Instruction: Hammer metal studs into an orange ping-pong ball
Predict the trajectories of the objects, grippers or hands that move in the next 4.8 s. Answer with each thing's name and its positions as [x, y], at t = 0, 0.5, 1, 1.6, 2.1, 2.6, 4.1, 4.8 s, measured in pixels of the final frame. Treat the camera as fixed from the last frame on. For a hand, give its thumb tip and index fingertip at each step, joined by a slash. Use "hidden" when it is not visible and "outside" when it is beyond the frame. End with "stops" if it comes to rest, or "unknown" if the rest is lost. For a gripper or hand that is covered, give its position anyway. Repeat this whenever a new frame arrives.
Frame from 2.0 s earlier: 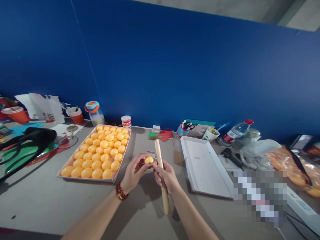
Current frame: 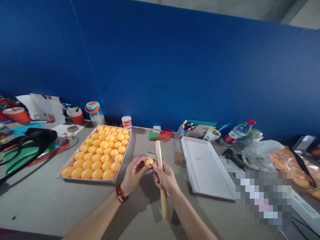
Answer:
orange ping-pong ball: [149, 163] [149, 163] [149, 163] [150, 163] [150, 163] [143, 155] [139, 152] [139, 155]
wooden-handled hammer: [162, 175] [161, 175] [161, 174] [162, 174] [162, 174] [164, 167] stops
left hand: [149, 165]/[150, 159] [149, 165]/[150, 159] [149, 165]/[150, 159] [150, 166]/[150, 159] [150, 166]/[150, 159] [143, 157]/[143, 150] [139, 154]/[139, 146] [140, 154]/[140, 149]
right hand: [154, 164]/[155, 166] [153, 165]/[155, 166] [154, 164]/[155, 166] [154, 164]/[156, 166] [154, 163]/[157, 165] [159, 164]/[160, 169] [158, 168]/[162, 174] [159, 164]/[160, 167]

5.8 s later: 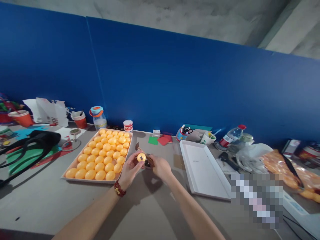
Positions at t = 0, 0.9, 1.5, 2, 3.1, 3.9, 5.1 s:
orange ping-pong ball: [142, 158] [142, 160] [149, 169] [151, 170] [151, 170] [150, 165] [149, 164]
wooden-handled hammer: [151, 163] [151, 163] [163, 167] [162, 169] [163, 170] [161, 172] [160, 173]
left hand: [144, 161]/[143, 152] [143, 162]/[143, 156] [149, 169]/[150, 165] [151, 171]/[152, 166] [151, 172]/[153, 164] [151, 169]/[151, 159] [150, 168]/[151, 159]
right hand: [154, 165]/[150, 162] [151, 163]/[147, 161] [154, 161]/[157, 160] [154, 163]/[156, 164] stops

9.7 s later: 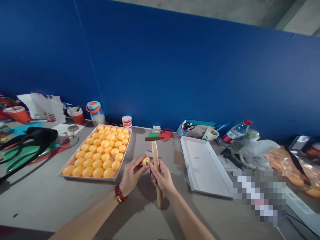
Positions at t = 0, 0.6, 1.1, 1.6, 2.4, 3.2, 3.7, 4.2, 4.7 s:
orange ping-pong ball: [146, 162] [146, 162] [145, 161] [146, 162] [146, 161] [140, 156] stops
wooden-handled hammer: [157, 171] [157, 170] [156, 171] [157, 171] [157, 171] [165, 169] [165, 173] stops
left hand: [147, 166]/[148, 155] [147, 166]/[148, 155] [147, 166]/[149, 156] [146, 166]/[148, 156] [146, 164]/[148, 155] [142, 157]/[140, 152] [143, 158]/[142, 153] stops
right hand: [151, 163]/[151, 166] [151, 164]/[151, 166] [151, 164]/[151, 167] [150, 164]/[151, 167] [152, 163]/[152, 165] [162, 171]/[167, 177] [162, 174]/[167, 179] stops

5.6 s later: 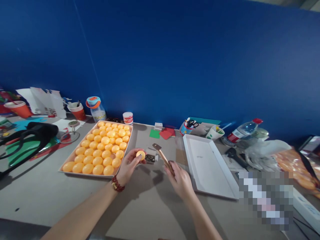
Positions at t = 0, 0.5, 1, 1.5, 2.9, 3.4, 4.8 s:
orange ping-pong ball: [141, 155] [139, 156] [140, 155] [141, 156] [137, 153] [139, 156] [147, 160]
wooden-handled hammer: [169, 166] [163, 156] [163, 155] [165, 161] [164, 144] [173, 156] [168, 163]
small stud box: [150, 158] [150, 158] [150, 158] [150, 156] [152, 133] [156, 133] [156, 133]
left hand: [141, 155]/[143, 151] [141, 154]/[141, 151] [142, 156]/[142, 153] [141, 155]/[143, 152] [135, 152]/[138, 151] [138, 153]/[141, 153] [147, 163]/[148, 154]
right hand: [168, 168]/[167, 167] [161, 157]/[161, 156] [160, 158]/[161, 156] [160, 159]/[160, 155] [158, 139]/[160, 136] [166, 147]/[167, 146] [159, 160]/[161, 158]

